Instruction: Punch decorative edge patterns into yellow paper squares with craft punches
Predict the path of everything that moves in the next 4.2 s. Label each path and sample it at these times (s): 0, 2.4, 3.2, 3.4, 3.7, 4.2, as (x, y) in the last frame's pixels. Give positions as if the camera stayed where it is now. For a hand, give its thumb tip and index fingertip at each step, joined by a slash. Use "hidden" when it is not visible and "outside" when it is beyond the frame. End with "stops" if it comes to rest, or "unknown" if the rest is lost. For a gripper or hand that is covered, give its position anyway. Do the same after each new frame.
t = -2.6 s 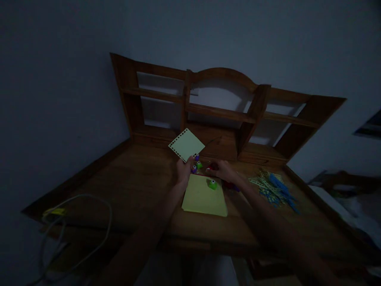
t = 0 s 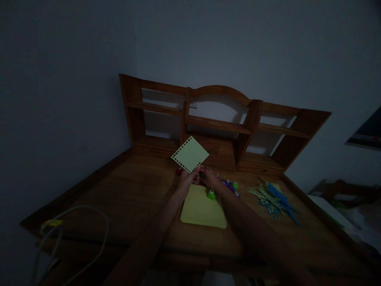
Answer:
yellow paper square with punched edges: (190, 154) (193, 160) (182, 157) (179, 158) (176, 159) (199, 160)
green craft punch: hidden (208, 168) (198, 176) stops
left hand: (199, 168)/(202, 167) (194, 163)/(199, 172) (186, 161)/(191, 166) unknown
right hand: (200, 178)/(195, 175) (208, 170)/(208, 166) (198, 180)/(195, 173) (204, 173)/(201, 166) (228, 160)/(227, 157) (242, 176)/(239, 173)

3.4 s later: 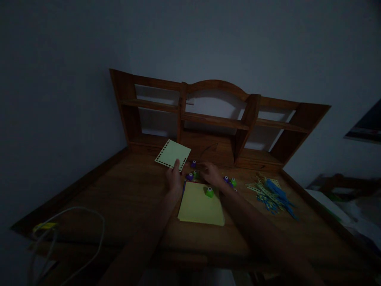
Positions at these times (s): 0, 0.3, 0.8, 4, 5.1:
yellow paper square with punched edges: (176, 156) (173, 157) (197, 157) (157, 158) hidden
right hand: (201, 171)/(199, 164) (226, 156)/(224, 153) (240, 172)/(238, 169) (242, 174)/(236, 168) (253, 166)/(247, 163)

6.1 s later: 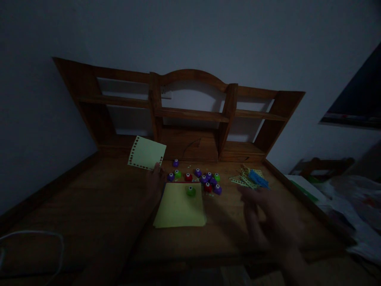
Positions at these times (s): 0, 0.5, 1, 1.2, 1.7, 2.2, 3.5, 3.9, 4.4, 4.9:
yellow paper square with punched edges: (147, 153) (177, 155) (182, 158) (176, 154) (184, 157) (187, 159) (186, 158) (186, 159) (189, 160) (190, 162)
purple craft punch: (218, 189) (217, 188) (212, 164) (201, 168) (195, 176) stops
left hand: (160, 163)/(162, 169) (177, 168)/(176, 177) (183, 172)/(185, 174) (180, 169)/(182, 172) (185, 171)/(185, 177) (186, 172)/(186, 178) (186, 172)/(186, 177) (186, 172)/(186, 177) (187, 173)/(187, 179) (189, 175)/(188, 181)

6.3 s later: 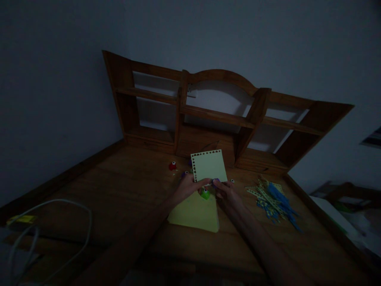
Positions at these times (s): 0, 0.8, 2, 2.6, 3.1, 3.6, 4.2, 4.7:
yellow paper square with punched edges: (208, 167) (197, 159) (200, 162) (199, 160) (200, 161) (200, 162) (206, 167) (205, 166)
purple craft punch: (214, 182) (213, 185) (226, 181) (215, 178) stops
left hand: (210, 180)/(207, 185) (200, 169)/(198, 176) (204, 175)/(200, 178) (204, 174)/(202, 177) (205, 174)/(202, 178) (205, 175)/(203, 179) (208, 179)/(204, 183) (208, 180)/(205, 182)
right hand: (214, 182)/(213, 181) (216, 179)/(210, 181) (226, 176)/(221, 183) (215, 181)/(215, 181) (212, 183)/(214, 182) (213, 182)/(214, 182) (216, 179)/(213, 182) (214, 182)/(214, 184)

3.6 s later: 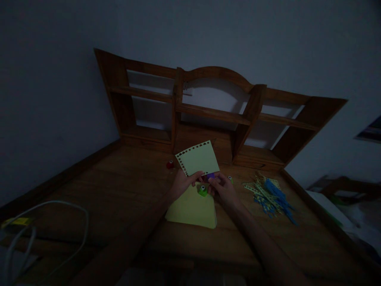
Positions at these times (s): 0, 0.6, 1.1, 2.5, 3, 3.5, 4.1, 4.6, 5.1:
purple craft punch: (210, 177) (210, 178) (211, 178) hidden (213, 178) (212, 176) (223, 177) (225, 177) (228, 175)

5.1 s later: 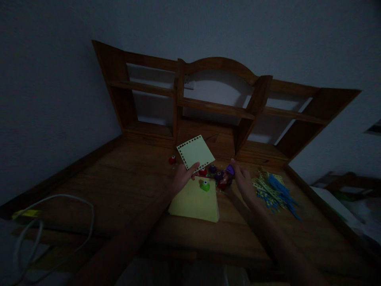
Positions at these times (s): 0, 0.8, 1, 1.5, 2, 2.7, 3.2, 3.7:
yellow paper square with punched edges: (196, 153) (198, 154) (201, 155) (205, 155) (208, 159) stops
purple craft punch: (230, 170) (235, 173) (236, 172) (230, 174) (235, 173) (234, 175) (232, 180) (233, 180)
left hand: (199, 164)/(198, 169) (200, 166)/(199, 169) (205, 170)/(202, 174) (206, 171)/(201, 177) (207, 172)/(202, 177) (212, 179)/(209, 184) (209, 175)/(207, 179) (209, 175)/(207, 178)
right hand: (232, 160)/(227, 176) (236, 173)/(233, 178) (237, 171)/(235, 171) (227, 180)/(230, 171) (239, 171)/(232, 171) (239, 173)/(230, 173) (239, 178)/(229, 175) (241, 179)/(229, 175)

